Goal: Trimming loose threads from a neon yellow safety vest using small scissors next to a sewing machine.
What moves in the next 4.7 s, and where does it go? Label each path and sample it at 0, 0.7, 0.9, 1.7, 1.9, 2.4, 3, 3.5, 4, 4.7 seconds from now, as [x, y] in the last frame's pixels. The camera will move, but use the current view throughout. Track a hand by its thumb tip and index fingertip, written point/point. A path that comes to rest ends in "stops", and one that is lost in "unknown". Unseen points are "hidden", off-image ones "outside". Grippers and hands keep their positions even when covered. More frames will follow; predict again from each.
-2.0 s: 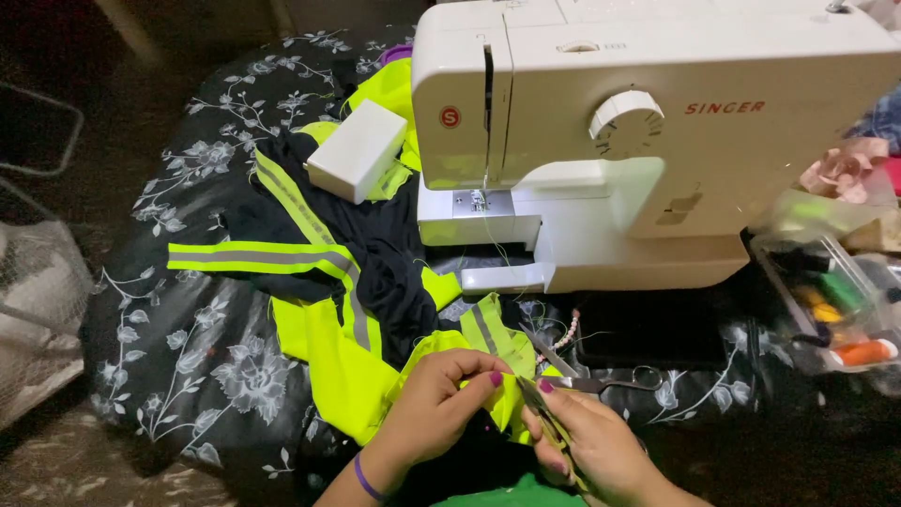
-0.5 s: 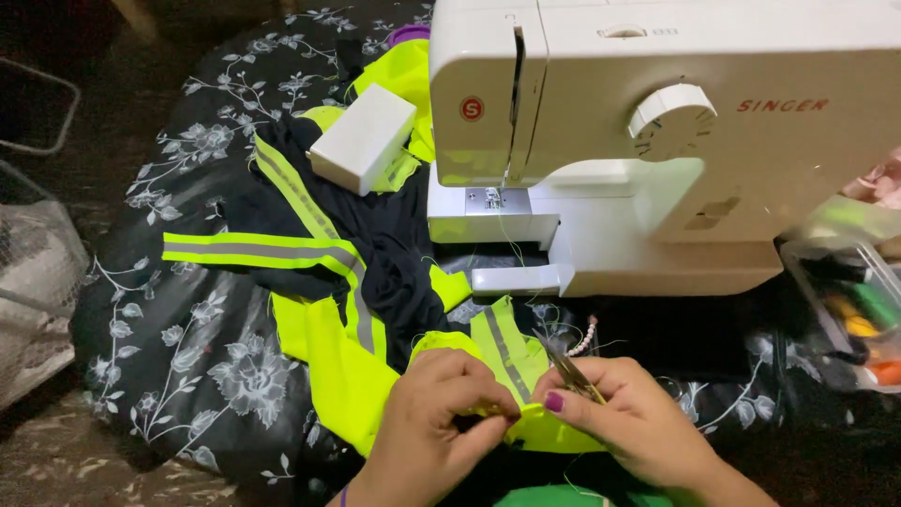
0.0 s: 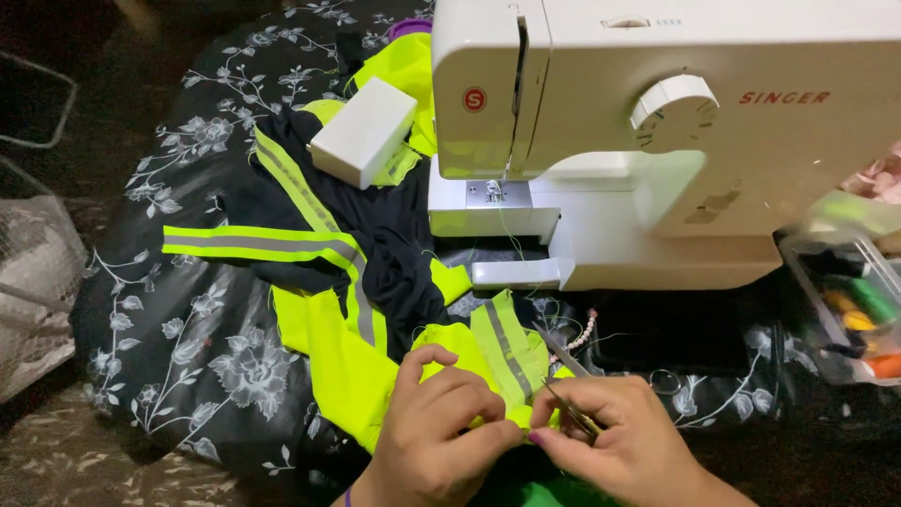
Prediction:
small thread snips: [574, 414] [576, 463] [582, 462] [588, 472] [587, 477] [586, 412] [599, 417] [561, 440] [562, 434] [565, 434]
left hand: [522, 421]/[514, 434] [524, 444]/[526, 441] [522, 434]/[525, 447] [518, 447]/[499, 462] [515, 449]/[499, 462] [533, 419]/[533, 407] [526, 405]/[529, 415] [524, 399]/[536, 422] [525, 397]/[538, 414] [524, 397]/[535, 411]
right hand: [532, 430]/[540, 436] [547, 441]/[538, 455] [545, 433]/[547, 449] [552, 437]/[550, 450] [556, 436]/[554, 457] [541, 415]/[538, 408] [593, 422]/[560, 442] [548, 452]/[536, 475] [545, 442]/[535, 469] [563, 400]/[551, 454]

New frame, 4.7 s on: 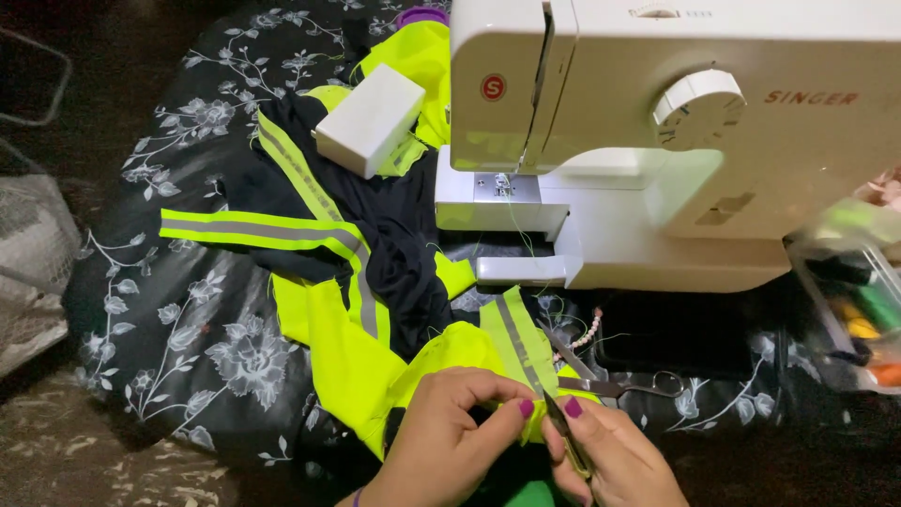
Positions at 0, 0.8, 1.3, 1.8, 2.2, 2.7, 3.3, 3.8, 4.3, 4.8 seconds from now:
left hand: [529, 398]/[540, 412] [529, 395]/[543, 403] [530, 398]/[545, 398] [527, 391]/[538, 397] [527, 393]/[535, 402] [529, 398]/[539, 406] [521, 391]/[537, 393] [528, 399]/[546, 405] [522, 390]/[537, 394] [539, 408]/[546, 414]
right hand: [566, 401]/[552, 456] [566, 405]/[546, 468] [566, 401]/[546, 465] [578, 399]/[559, 460] [570, 399]/[552, 463] [568, 392]/[548, 459] [568, 396]/[552, 460] [574, 387]/[552, 452] [568, 395]/[554, 460] [572, 381]/[554, 441]

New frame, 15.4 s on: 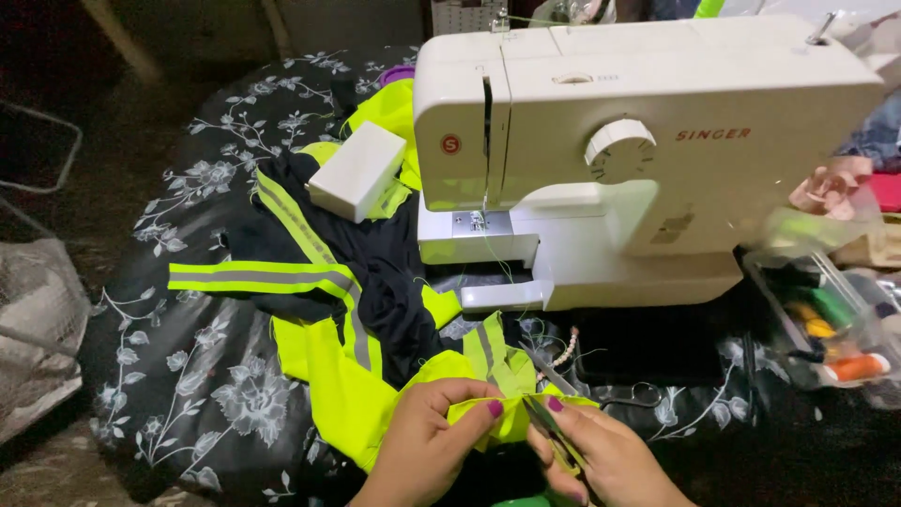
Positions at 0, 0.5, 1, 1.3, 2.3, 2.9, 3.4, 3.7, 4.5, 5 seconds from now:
small thread snips: [556, 438] [551, 430] [582, 396] [601, 391] [586, 417] [521, 399] [516, 382] [518, 382] [515, 384] [521, 374]
neon yellow and black safety vest: [434, 366] [436, 367] [438, 368] [441, 355] [407, 381] [407, 368] [414, 354] [412, 359] [424, 356] [432, 357]
left hand: [495, 401]/[506, 416] [498, 405]/[509, 422] [506, 422]/[503, 424] [520, 429]/[503, 425] [444, 436]/[435, 444] [439, 450]/[437, 433] [457, 429]/[452, 435] [436, 418]/[438, 427] [455, 438]/[464, 434] [486, 443]/[476, 457]
right hand: [545, 398]/[543, 457] [543, 388]/[535, 449] [594, 364]/[555, 403] [539, 422]/[561, 397] [532, 444]/[551, 432] [474, 436]/[489, 434] [476, 407]/[502, 424] [473, 398]/[502, 419] [471, 404]/[502, 432] [479, 392]/[519, 417]

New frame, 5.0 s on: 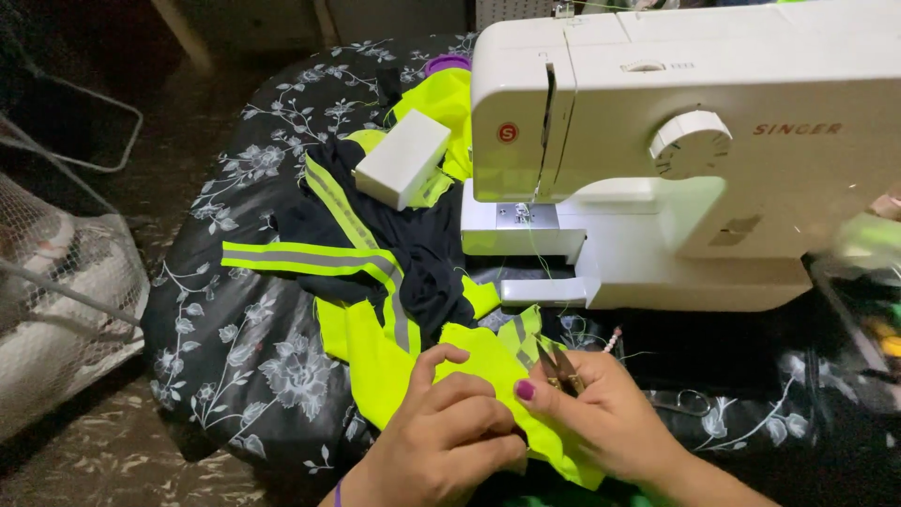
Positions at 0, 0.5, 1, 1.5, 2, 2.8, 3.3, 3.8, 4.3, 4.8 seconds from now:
small thread snips: [562, 372] [561, 379] [575, 371] [564, 402] [592, 420] [584, 492] [582, 480] [583, 476] stops
neon yellow and black safety vest: [472, 348] [472, 348] [475, 353] [467, 367] stops
left hand: [526, 438]/[515, 451] [525, 428]/[520, 441] [532, 442]/[518, 432] [531, 443]/[505, 480] [529, 449]/[526, 465] [539, 447]/[550, 450] [536, 442]/[538, 441] [540, 446]/[544, 451] [539, 443]/[537, 438] [544, 447]/[539, 440]
right hand: [518, 386]/[558, 415] [517, 394]/[544, 423] [527, 380]/[553, 409] [515, 400]/[533, 440] [540, 431]/[549, 456] [568, 455]/outside [570, 440]/[563, 501] [565, 436]/[571, 501] [570, 438]/[570, 495] [568, 426]/[566, 482]

